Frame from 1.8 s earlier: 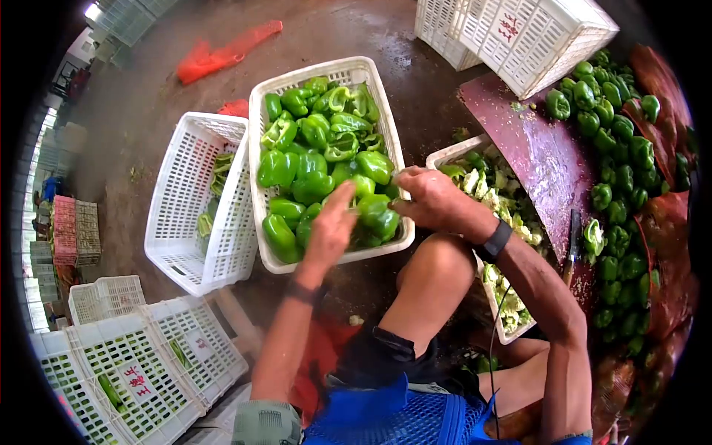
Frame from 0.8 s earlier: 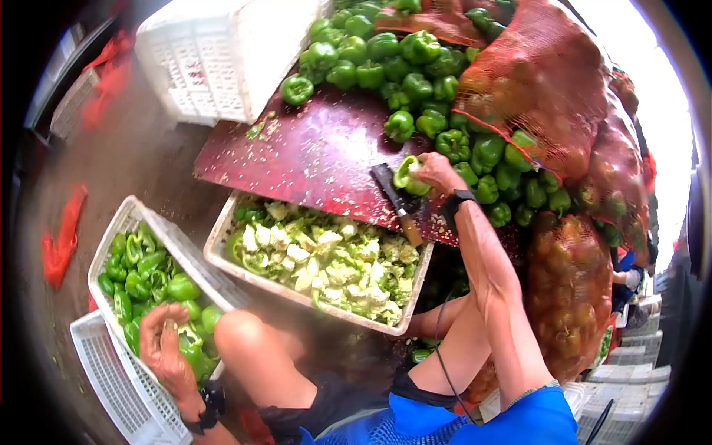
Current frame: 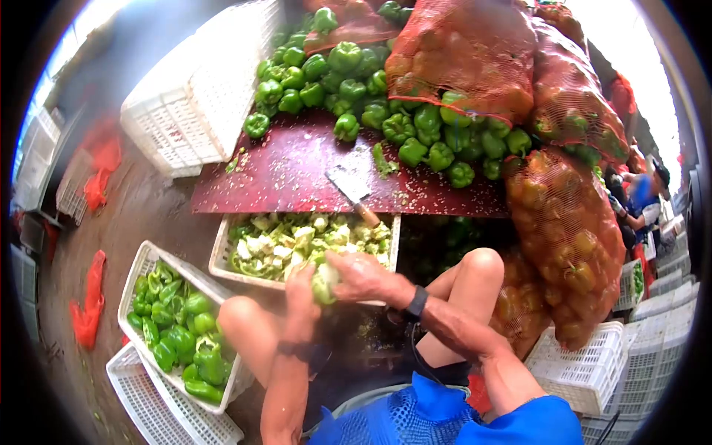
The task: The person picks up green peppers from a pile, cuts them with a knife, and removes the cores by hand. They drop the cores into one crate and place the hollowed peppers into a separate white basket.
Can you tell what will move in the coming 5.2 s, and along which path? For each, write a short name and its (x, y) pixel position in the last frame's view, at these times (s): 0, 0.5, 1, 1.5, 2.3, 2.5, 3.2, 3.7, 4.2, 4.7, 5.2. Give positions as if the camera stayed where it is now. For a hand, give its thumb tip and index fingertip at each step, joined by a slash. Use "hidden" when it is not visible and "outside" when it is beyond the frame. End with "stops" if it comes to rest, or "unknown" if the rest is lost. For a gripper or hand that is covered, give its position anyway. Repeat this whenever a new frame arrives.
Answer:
green pepper half: (325, 281) (332, 279) (318, 273) (315, 268) (353, 149) (352, 140) (223, 347) (227, 321) (227, 321) hidden hidden
left hand: (309, 260)/(311, 254) (319, 259)/(323, 255) (300, 257)/(306, 251) (306, 249)/(314, 233) (319, 260)/(321, 256) (320, 260)/(318, 255) (184, 358)/(171, 345) (228, 341)/(219, 329) (212, 336)/(203, 325) (245, 248)/(244, 232) (260, 256)/(263, 252)
right hand: (333, 282)/(333, 260) (343, 274)/(332, 247) (333, 248)/(333, 247) (321, 257)/(317, 239) (343, 147)/(358, 141) (340, 143)/(349, 137) (224, 341)/(197, 341) (266, 230)/(262, 228) (403, 157)/(411, 141) (391, 152)/(398, 142) (387, 165)/(384, 163)

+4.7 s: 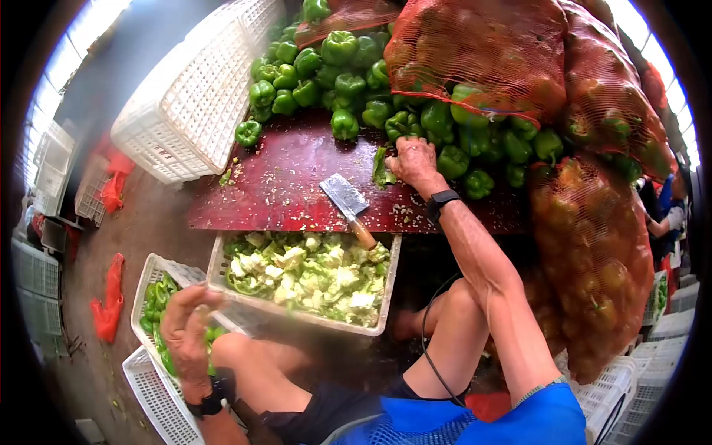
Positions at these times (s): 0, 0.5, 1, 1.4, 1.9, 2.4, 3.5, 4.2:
cleaver with wooden handle: (348, 208) (348, 208) (348, 208) (348, 208) (338, 198) (358, 194) (316, 208) (352, 202)
green bell pepper: hidden hidden hidden (378, 180) (299, 210) (309, 202) (301, 212) (310, 245)
left hand: (199, 305)/(200, 284) (234, 292)/(239, 286) (248, 277)/(252, 270) (287, 257)/(289, 245) (293, 212)/(285, 197) (305, 201)/(290, 190) (307, 209)/(295, 196) (293, 226)/(307, 217)
right hand: (392, 160)/(400, 147) (389, 174)/(386, 171) (396, 170)/(401, 153) (372, 189)/(378, 161) (328, 207)/(324, 185) (358, 211)/(359, 206) (325, 224)/(333, 228) (332, 251)/(319, 230)

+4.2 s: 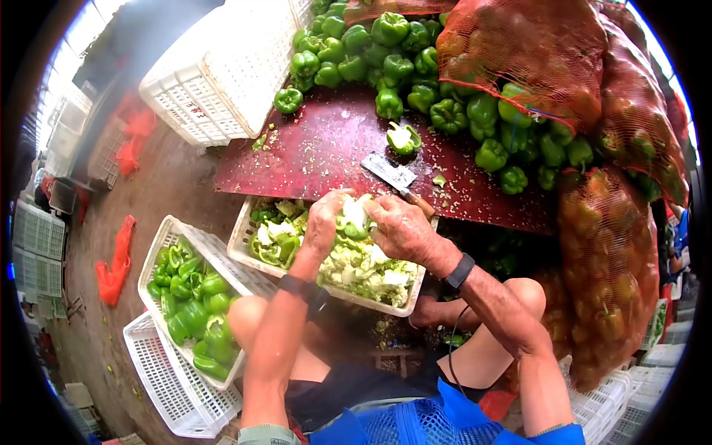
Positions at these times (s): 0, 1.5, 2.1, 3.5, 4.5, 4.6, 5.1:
green bell pepper: (355, 217) (321, 231) (338, 223) (209, 316) hidden hidden hidden
green pepper half: (403, 139) (403, 139) (403, 139) (403, 139) (399, 139) (401, 139) (377, 174)
left hand: (339, 195)/(354, 188) (301, 206)/(321, 197) (320, 210)/(331, 199) (213, 319)/(205, 303) (195, 314)/(183, 301) (188, 308)/(179, 295) (287, 233)/(286, 203)
right hand: (378, 224)/(368, 202) (392, 207)/(391, 211) (343, 227)/(345, 212) (354, 282)/(356, 276) (412, 132)/(403, 121) (406, 132)/(397, 121) (390, 182)/(384, 175)

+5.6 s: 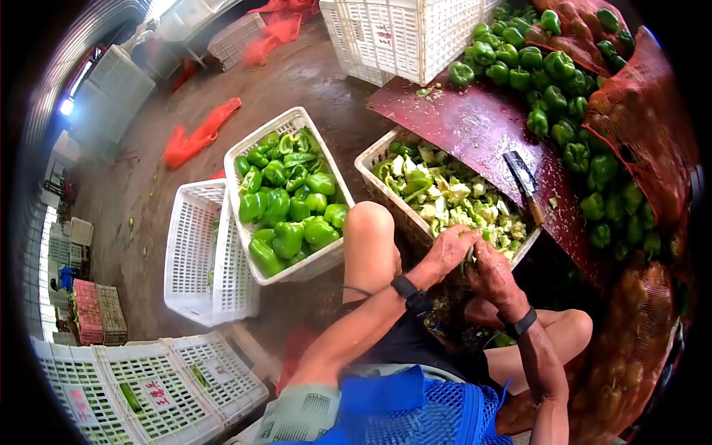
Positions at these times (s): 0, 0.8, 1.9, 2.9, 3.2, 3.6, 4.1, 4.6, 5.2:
green pepper half: (469, 254) (440, 235) (387, 151) hidden hidden hidden hidden hidden hidden
large green bell pepper: hidden hidden hidden hidden (529, 306) (526, 301) (565, 278) (504, 134) (498, 136)
left hand: (474, 230)/(477, 232) (434, 205)/(460, 206) (332, 174)/(333, 155) (316, 200)/(318, 187) (309, 168)/(307, 157) (380, 155)/(381, 145) (489, 207)/(493, 200) (482, 126)/(479, 126) (482, 138)/(473, 130)
right hand: (468, 258)/(471, 240) (500, 217)/(497, 210) (379, 164)/(375, 133) (556, 151)/(556, 136) (575, 298)/(574, 298) (510, 307)/(521, 297) (550, 283)/(561, 277) (504, 148)/(506, 136) (531, 199)/(536, 196)

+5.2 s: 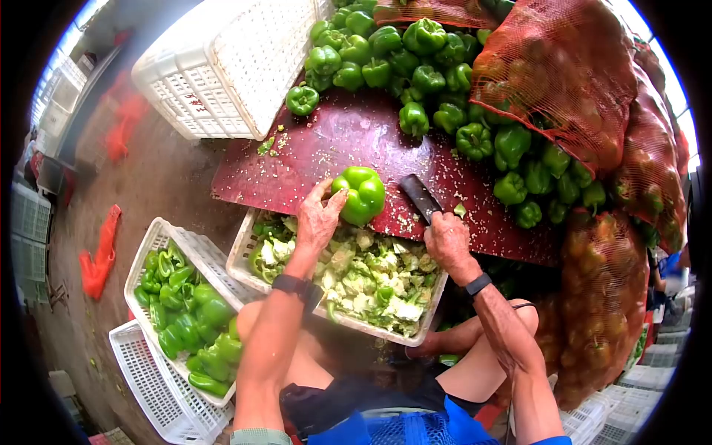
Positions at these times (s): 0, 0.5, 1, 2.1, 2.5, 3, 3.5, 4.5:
cleaver with wooden handle: (425, 204) (385, 187) (378, 185) (376, 229) (435, 185) (435, 192) stops
large green bell pepper: (358, 194) (355, 190) (354, 185) (350, 211) (346, 220) (347, 238) (295, 288) (326, 361)
left hand: (343, 191)/(332, 179) (347, 191)/(332, 175) (349, 187)/(336, 171) (354, 203)/(332, 173) (338, 226)/(346, 191) (353, 245)/(346, 215) (316, 290)/(289, 256) (317, 381)/(304, 334)
right hand: (430, 225)/(436, 219) (405, 210)/(403, 203) (395, 199)/(399, 202) (400, 239)/(406, 243) (414, 217)/(422, 212) (361, 242)/(360, 227) (320, 270)/(319, 262) (362, 290)/(327, 301)

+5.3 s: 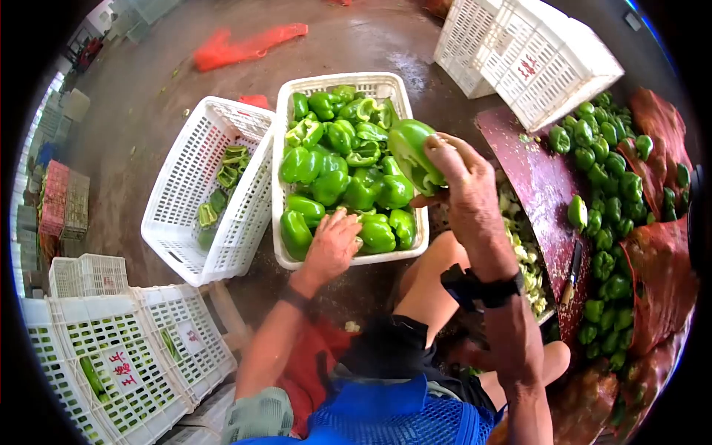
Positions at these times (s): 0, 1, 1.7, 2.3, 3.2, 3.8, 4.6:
large green bell pepper: (417, 155) (313, 192) (306, 186) (303, 191) (303, 191) hidden hidden
large green pepper half with stem: (577, 212) (577, 212) (577, 212) (574, 210) (512, 249) (502, 273) (504, 292)
left hand: (358, 239)/(358, 222) (306, 206)/(299, 187) (304, 167)/(300, 148) (298, 159)/(294, 141) (517, 221)/(519, 227) (541, 277)/(539, 261) (543, 305)/(542, 288)
right hand: (436, 142)/(424, 136) (320, 210)/(316, 185) (315, 197)/(314, 186) (588, 196)/(586, 206) (542, 247)/(540, 227) (527, 293)/(533, 285) (533, 311)/(540, 304)

